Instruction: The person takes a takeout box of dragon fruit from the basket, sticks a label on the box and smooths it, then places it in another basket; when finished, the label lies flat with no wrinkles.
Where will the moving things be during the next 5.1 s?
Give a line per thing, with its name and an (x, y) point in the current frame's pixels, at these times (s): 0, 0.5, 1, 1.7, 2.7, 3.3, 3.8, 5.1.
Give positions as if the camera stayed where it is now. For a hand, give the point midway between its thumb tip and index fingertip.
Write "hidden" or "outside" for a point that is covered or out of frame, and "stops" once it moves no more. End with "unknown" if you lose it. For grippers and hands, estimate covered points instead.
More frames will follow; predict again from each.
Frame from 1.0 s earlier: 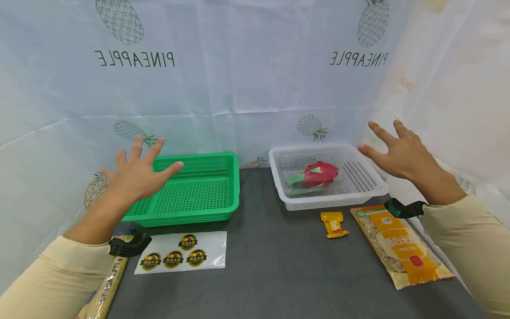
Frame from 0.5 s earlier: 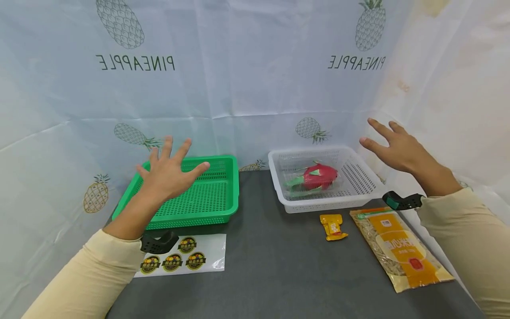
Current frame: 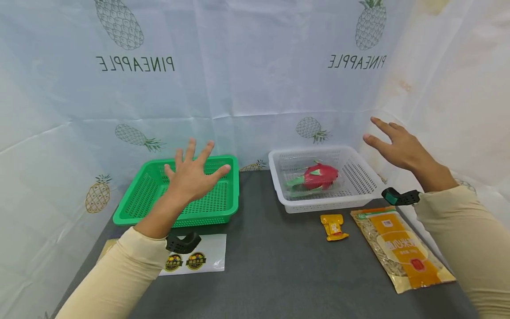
right hand: (374, 125) (375, 125) (371, 129) (365, 134) (351, 147) (349, 151) (346, 154) (332, 169)

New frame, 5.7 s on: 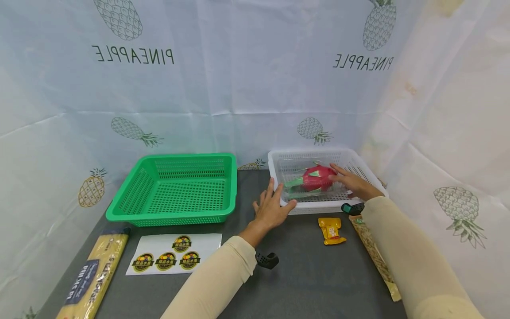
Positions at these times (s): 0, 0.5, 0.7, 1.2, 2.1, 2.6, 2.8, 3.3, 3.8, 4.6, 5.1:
clear plastic box of dragon fruit: (308, 176) (308, 175) (308, 173) (309, 172) (312, 168) (319, 167) (322, 166) (323, 167) (314, 176) (301, 192) (292, 203)
right hand: (332, 171) (336, 163) (336, 161) (336, 159) (345, 158) (353, 155) (357, 154) (362, 155) (358, 165) (342, 182) (336, 197)

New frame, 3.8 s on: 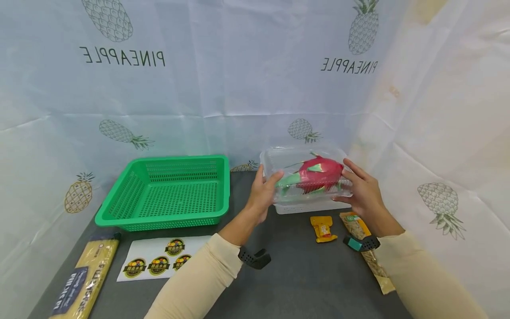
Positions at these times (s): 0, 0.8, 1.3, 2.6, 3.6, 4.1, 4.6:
clear plastic box of dragon fruit: (305, 175) (294, 190) (285, 201) (274, 241) (269, 249) (268, 253) (268, 255)
left hand: (271, 166) (256, 183) (247, 196) (235, 238) (230, 249) (229, 254) (228, 256)
right hand: (347, 163) (333, 181) (327, 194) (315, 236) (306, 244) (304, 248) (303, 250)

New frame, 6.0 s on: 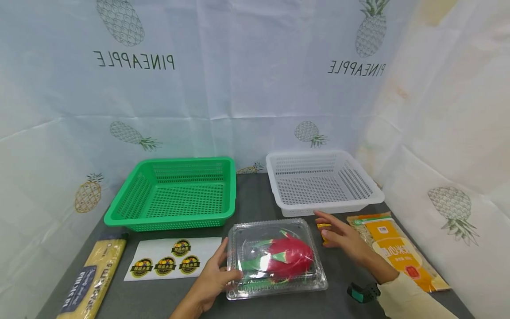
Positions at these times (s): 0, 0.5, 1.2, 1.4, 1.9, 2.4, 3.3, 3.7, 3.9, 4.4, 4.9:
left hand: (232, 257) (233, 257) (232, 258) (232, 257) (233, 257) (228, 252) (213, 240) (206, 238) (201, 235) (185, 232) (172, 231)
right hand: (320, 224) (304, 219) (290, 221) (289, 224) stops

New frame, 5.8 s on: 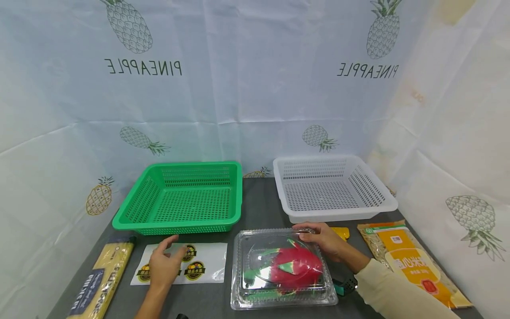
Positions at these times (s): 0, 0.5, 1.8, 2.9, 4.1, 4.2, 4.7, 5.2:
round black and gold sticker: (187, 253) (187, 253) (187, 253) (188, 252) (186, 248) (186, 248) (182, 245) (179, 244)
left hand: (178, 243) (181, 247) (187, 253) (192, 256) (189, 252) (189, 251) (184, 249) (181, 248)

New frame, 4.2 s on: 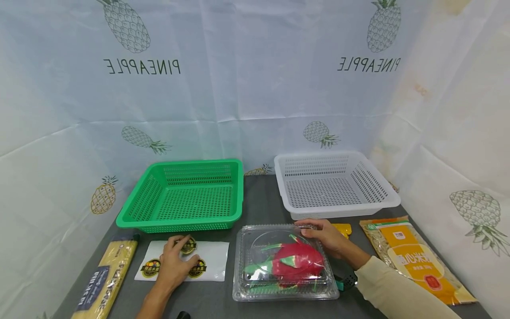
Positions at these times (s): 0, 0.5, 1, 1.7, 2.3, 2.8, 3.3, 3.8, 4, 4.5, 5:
round black and gold sticker: (188, 245) (184, 243) (180, 242) (189, 235) (203, 233) (215, 231) (227, 228) (242, 228) (247, 229) (260, 234) (274, 240)
left hand: (191, 249) (187, 247) (184, 245) (189, 238) (202, 238) (213, 235) (225, 233) (241, 233) (247, 234) (260, 238) (275, 244)

